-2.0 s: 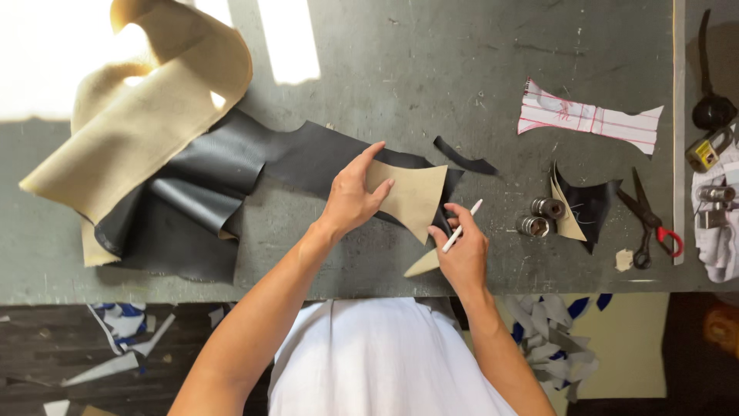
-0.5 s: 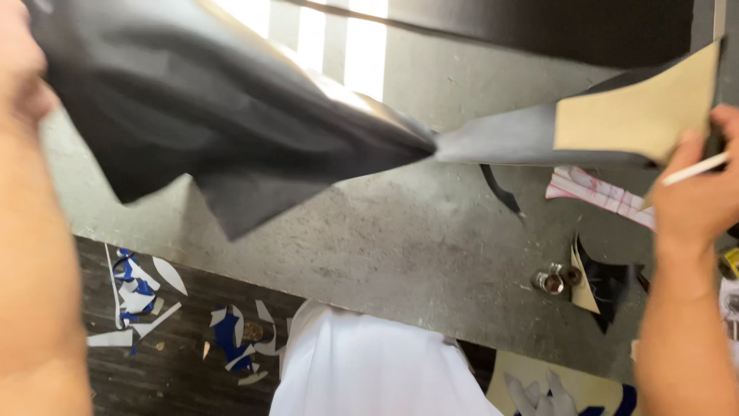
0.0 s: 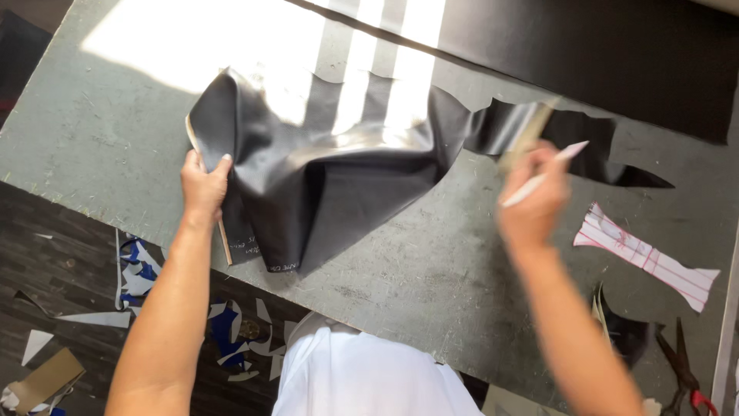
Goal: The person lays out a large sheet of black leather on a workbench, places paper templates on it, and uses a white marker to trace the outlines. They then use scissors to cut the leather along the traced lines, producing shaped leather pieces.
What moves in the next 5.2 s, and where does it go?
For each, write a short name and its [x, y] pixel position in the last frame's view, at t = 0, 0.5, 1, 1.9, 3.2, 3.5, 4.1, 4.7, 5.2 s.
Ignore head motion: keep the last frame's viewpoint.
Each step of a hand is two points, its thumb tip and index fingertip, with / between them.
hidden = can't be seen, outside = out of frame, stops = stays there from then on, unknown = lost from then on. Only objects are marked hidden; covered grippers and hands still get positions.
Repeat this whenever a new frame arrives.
black leather sheet with beige backing: [329, 162] [326, 169] [295, 187] [304, 195] [375, 198] [374, 195] [375, 181] stops
white marker pen: [545, 174] [422, 236] [476, 280] [486, 158] [475, 267] [472, 270] [496, 246] [523, 295] [502, 238]
flared beige and black leather piece: [525, 133] [415, 206] [436, 243] [567, 219] stops
large roll of black leather: [566, 52] [566, 52] [566, 52] [566, 52] [566, 52] [566, 52] [566, 52] outside outside
left hand: [232, 149]/[222, 139] [221, 159]/[206, 129] [178, 146]/[151, 100] [257, 180]/[236, 147] [335, 190]/[317, 157] [338, 181]/[323, 148] [373, 129]/[362, 91] [489, 70]/[491, 52] [485, 65]/[483, 59]
right hand: [525, 164]/[529, 160] [410, 237]/[415, 230] [463, 277]/[468, 269] [461, 155]/[479, 132] [462, 256]/[469, 239] [460, 258]/[467, 242] [483, 234]/[491, 221] [491, 286]/[493, 284] [489, 228]/[495, 215]

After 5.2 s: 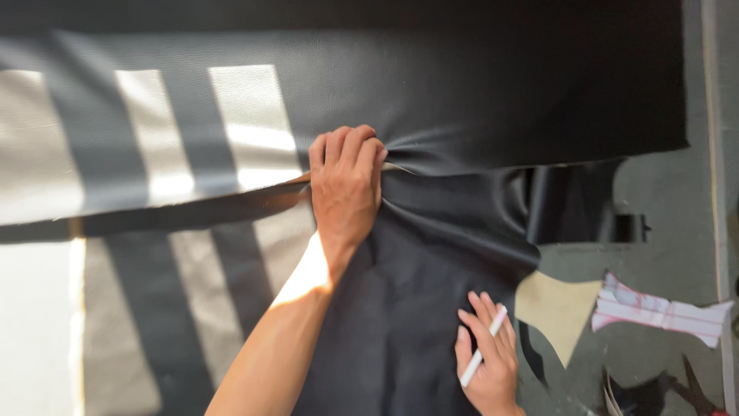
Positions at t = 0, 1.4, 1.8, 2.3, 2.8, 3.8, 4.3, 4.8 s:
white marker pen: [484, 346] outside outside [612, 415] [661, 367] [625, 349] [587, 267] outside
flared beige and black leather piece: hidden [632, 407] outside [608, 386] [632, 384] stops
hourglass paper template with red lines: [662, 313] [662, 313] [662, 313] [662, 313] [662, 313] [662, 313] [600, 275] outside
red and black handled scissors: [699, 395] [699, 395] [699, 395] [699, 395] [673, 377] [704, 413] stops
dark metal socket: outside outside [590, 410] [553, 402] [520, 403] [544, 415] outside outside
large roll of black leather: [346, 92] [384, 29] stops
left hand: [383, 152]/[376, 146] [427, 282]/[433, 251] [579, 391]/[577, 362] [547, 403]/[543, 374] [534, 352]/[528, 328] [535, 402]/[538, 384] [551, 404]/[555, 387] [515, 403]/[517, 386]
right hand: [465, 330]/[465, 315] [579, 412]/[596, 399] outside/[686, 405] [600, 405]/[599, 391] [635, 361]/[658, 348] [600, 351]/[616, 331] [566, 271]/[587, 257] outside

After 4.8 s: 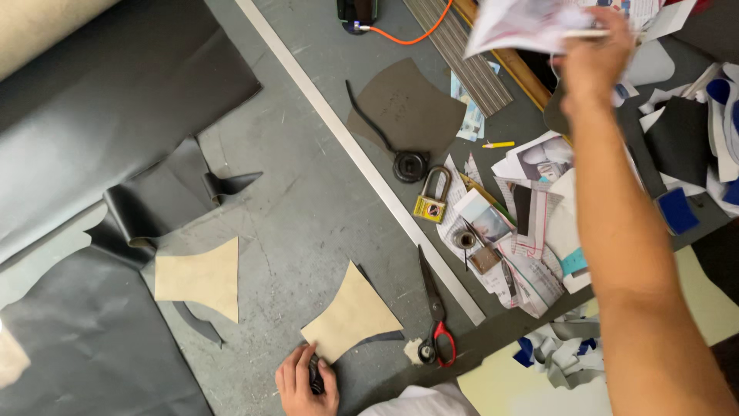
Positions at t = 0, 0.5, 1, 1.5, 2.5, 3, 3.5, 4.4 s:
white marker pen: [587, 34] [647, 82] [480, 285] [519, 319] [530, 193] [526, 171] [362, 313] [320, 306]
flared beige and black leather piece: [202, 278] [202, 278] [202, 278] [214, 259] [393, 243] stops
hourglass paper template with red lines: [531, 25] [591, 46] [591, 46] hidden hidden hidden hidden hidden
long narrow pointed newspaper template: [485, 217] [485, 217] [485, 217] [485, 217] [485, 217] [496, 187] [239, 399] outside
shiny metal socket: [316, 382] [332, 364] [344, 353] stops
dark metal socket: [314, 366] [329, 348] [346, 331] stops
left hand: [320, 361]/[311, 346] [338, 344]/[328, 326] [297, 297]/[278, 279] [248, 268]/[236, 256] [222, 389]/[193, 380] outside [254, 407]/[212, 374] outside/[237, 398]
right hand: [562, 42]/[586, 10] [618, 77]/[658, 45] [462, 280]/[459, 268] [493, 312]/[492, 299] [498, 205]/[518, 179] [521, 171]/[529, 153] [331, 305]/[323, 295] [301, 312]/[301, 295]

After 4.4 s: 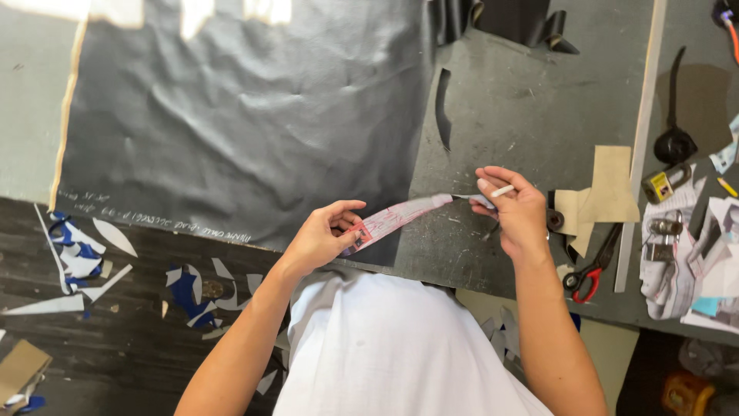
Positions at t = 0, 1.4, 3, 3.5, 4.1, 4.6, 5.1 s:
white marker pen: [503, 191] [478, 219] [450, 242] [516, 256] [682, 292] [669, 279] outside
long narrow pointed newspaper template: [404, 214] [353, 160] hidden [378, 151] [378, 151] [343, 125] [347, 125]
angular newspaper template with red outline: [705, 246] [705, 246] [705, 246] [705, 246] [705, 246] [690, 239] outside
left hand: [359, 235]/[365, 207] [277, 100]/[259, 78] unknown
right hand: [485, 183]/[486, 172] [454, 217]/[463, 199] [426, 236]/[432, 241] [496, 249]/[499, 244] [649, 272]/[688, 276] [653, 269]/[675, 262] [731, 252]/outside

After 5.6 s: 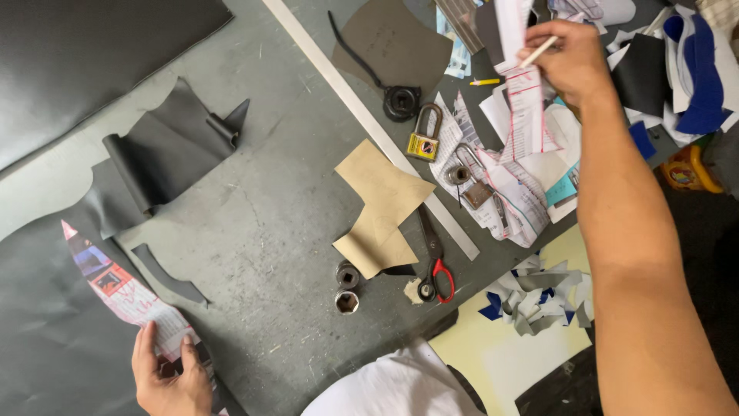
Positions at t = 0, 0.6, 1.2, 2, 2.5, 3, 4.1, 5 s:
white marker pen: [539, 51] [570, 146] [591, 211] [669, 177] [474, 176] [479, 169] [494, 204] [385, 175]
long narrow pointed newspaper template: [136, 300] [160, 270] [301, 142] stops
wide half-moon newspaper template: [502, 196] [502, 196] [502, 196] [502, 196] [502, 196] [502, 196] [437, 181] [176, 245]
open padlock and metal socket: [470, 185] [470, 185] [470, 185] [470, 185] [461, 175] [459, 170] [461, 204] [366, 178]
angular newspaper template with red outline: [523, 87] [495, 82] stops
left hand: [185, 337]/[149, 325] [198, 292]/[144, 273] [269, 211]/[234, 175] [280, 272]/[261, 243] [266, 298]/[253, 272] [253, 321]/[241, 299] [433, 230]/[391, 170] [189, 265]/[213, 257]
right hand: [524, 54]/[527, 35] [561, 135]/[555, 131] [561, 210]/[571, 199] [614, 165]/[624, 155] [449, 182]/[466, 151] [445, 171]/[464, 149] [475, 190]/[466, 178] [357, 189]/[363, 164]

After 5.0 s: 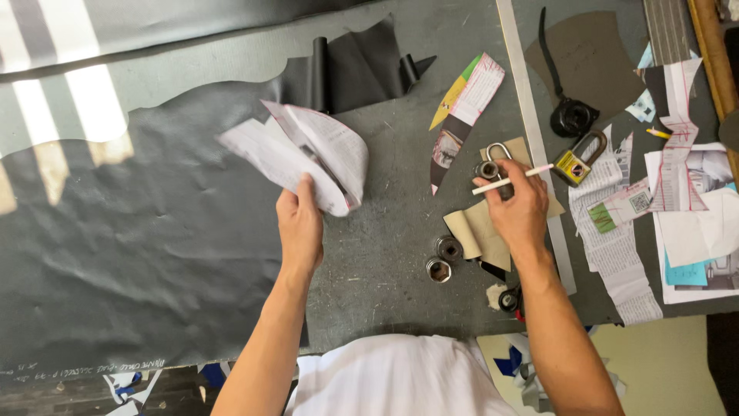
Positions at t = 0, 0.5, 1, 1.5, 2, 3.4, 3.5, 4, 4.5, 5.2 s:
white marker pen: [513, 179] [462, 212] [448, 212] [598, 219] [624, 247] hidden hidden [449, 237] [356, 286] [352, 289]
wide half-moon newspaper template: [303, 156] [391, 216] [381, 193] [289, 175] [234, 218] [262, 213] [245, 232] [268, 192] [268, 206] [276, 205]
newspaper template with green patch: [620, 207] [620, 207] [620, 207] [620, 207] [611, 226] [644, 206] [633, 199] [547, 229] stops
left hand: [307, 178]/[323, 182] [372, 234]/[354, 192] [354, 247]/[347, 213] [271, 220]/[250, 183] [221, 232]/[205, 217] [240, 230]/[236, 204] [223, 225]/[233, 213] [279, 225]/[263, 190] [300, 252]/[298, 222] [321, 274]/[307, 221]
right hand: [477, 180]/[497, 160] [426, 212]/[433, 195] [422, 200]/[431, 184] [565, 202]/[587, 189] [610, 236]/[633, 216] [639, 203]/[643, 194] [635, 194]/[639, 185] [431, 233]/[434, 226] [323, 296]/[349, 294] [321, 300]/[345, 295]

